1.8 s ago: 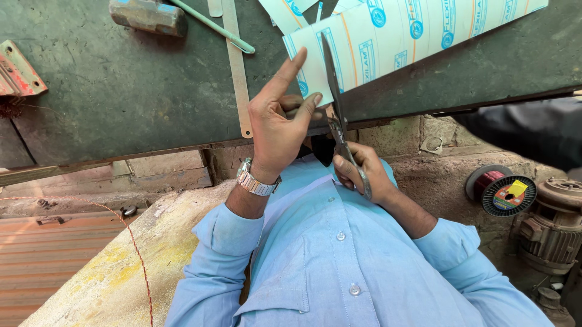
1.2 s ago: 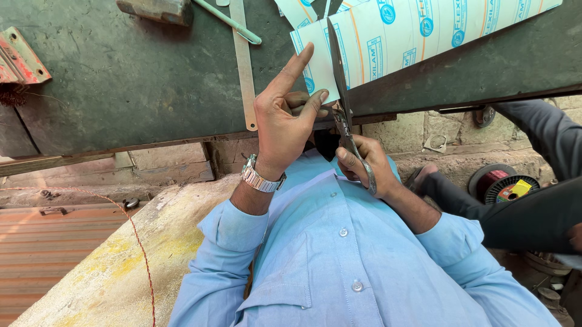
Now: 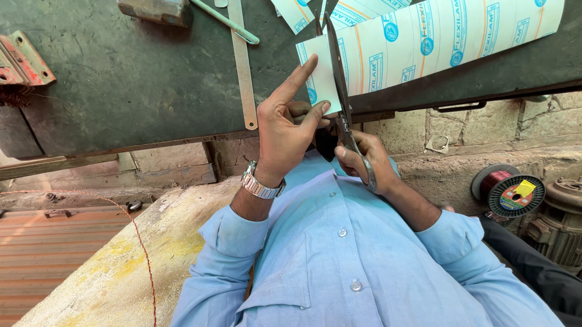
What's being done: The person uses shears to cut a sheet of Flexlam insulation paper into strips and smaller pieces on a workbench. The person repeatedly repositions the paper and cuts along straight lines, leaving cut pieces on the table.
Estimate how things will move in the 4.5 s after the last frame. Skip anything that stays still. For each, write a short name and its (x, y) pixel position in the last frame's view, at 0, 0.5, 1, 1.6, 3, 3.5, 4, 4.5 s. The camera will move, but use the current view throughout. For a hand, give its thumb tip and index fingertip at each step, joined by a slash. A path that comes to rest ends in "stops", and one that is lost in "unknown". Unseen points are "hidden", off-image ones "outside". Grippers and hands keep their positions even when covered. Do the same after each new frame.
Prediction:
large metal shears: (344, 118) (342, 118) (341, 118) (338, 116) (339, 119) (339, 118) (339, 119) (380, 99)
small insulation paper strip: (317, 74) (314, 75) (315, 75) (311, 75) (316, 94) (316, 95) (317, 93) (298, 53)
left hand: (326, 105)/(312, 57) (326, 106)/(308, 57) (325, 106)/(308, 58) (324, 106)/(305, 58) (317, 95)/(305, 59) (317, 93)/(305, 58) (318, 92)/(305, 58) (286, 31)/(254, 25)
right hand: (337, 149)/(343, 157) (336, 146)/(344, 157) (336, 146)/(342, 158) (334, 146)/(343, 158) (335, 143)/(342, 155) (332, 142)/(340, 154) (331, 141)/(338, 153) (373, 126)/(376, 140)

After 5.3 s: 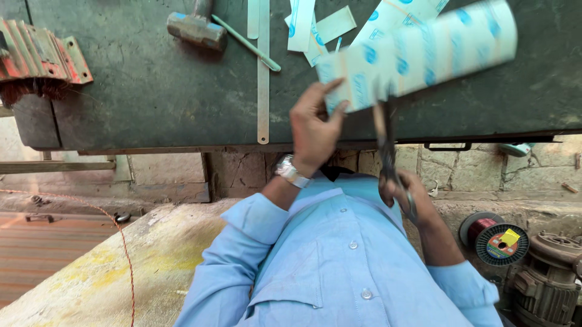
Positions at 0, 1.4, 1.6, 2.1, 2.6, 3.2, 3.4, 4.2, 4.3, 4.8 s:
large metal shears: (386, 150) (348, 134) stops
long Flexilam insulation paper sheet: (418, 56) (397, 64) (398, 65) (386, 70) (375, 78) (374, 80) (375, 78) (389, 76) stops
left hand: (348, 104)/(343, 79) (333, 105)/(328, 75) (333, 105)/(327, 76) (334, 104)/(325, 71) (333, 104)/(320, 70) (332, 105)/(318, 70) (333, 105)/(318, 68) (337, 111)/(321, 69) stops
right hand: (387, 184)/(385, 189) (350, 169)/(350, 175) (351, 168)/(350, 175) (354, 164)/(351, 175) (352, 165)/(353, 176) (347, 165)/(353, 178) stops

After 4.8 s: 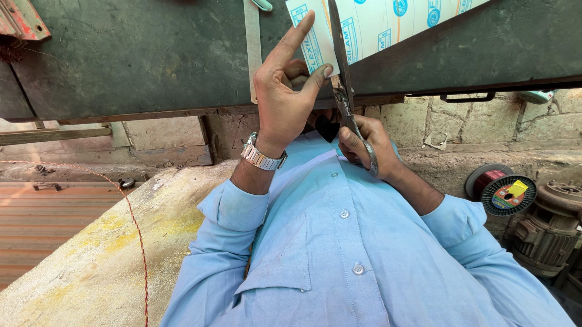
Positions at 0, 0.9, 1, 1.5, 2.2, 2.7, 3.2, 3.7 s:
long Flexilam insulation paper sheet: (393, 21) (401, 22) (402, 24) (405, 25) (406, 22) (418, 17) (425, 23) (422, 24)
left hand: (329, 70)/(307, 20) (324, 63)/(315, 25) (323, 64)/(315, 27) (324, 64)/(310, 19) (324, 65)/(309, 20) (328, 75)/(317, 27) stops

